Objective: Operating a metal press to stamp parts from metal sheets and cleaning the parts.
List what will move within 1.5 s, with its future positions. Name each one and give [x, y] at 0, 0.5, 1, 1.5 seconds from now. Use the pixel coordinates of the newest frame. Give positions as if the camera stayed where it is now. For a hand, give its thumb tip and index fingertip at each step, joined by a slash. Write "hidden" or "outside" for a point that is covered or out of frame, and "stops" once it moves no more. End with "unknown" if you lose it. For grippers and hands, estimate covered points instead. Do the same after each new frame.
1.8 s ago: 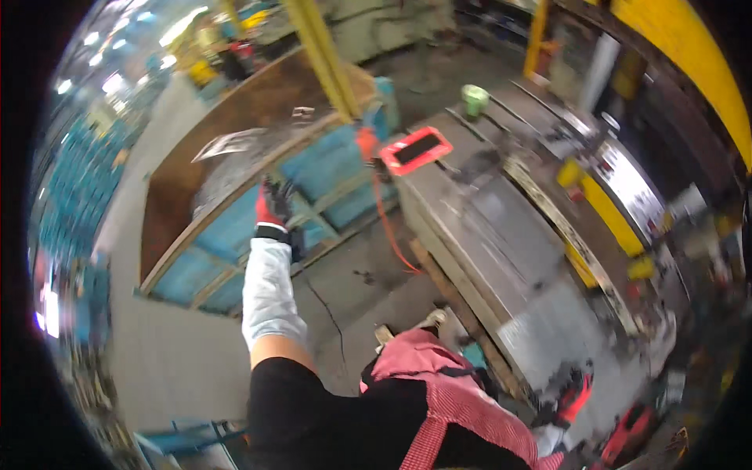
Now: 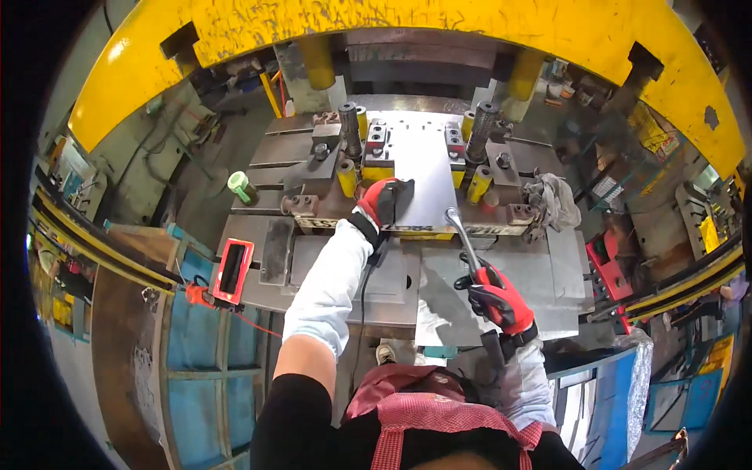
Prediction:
metal sheet pickup tool: [465, 244] [458, 238] [530, 283] [532, 294]
left hand: [396, 187]/[407, 187] [405, 206]/[422, 206] [403, 199]/[416, 195] [399, 196]/[408, 187]
right hand: [477, 294]/[469, 269] [472, 275]/[474, 273] [518, 305]/[519, 292] [520, 309]/[522, 306]

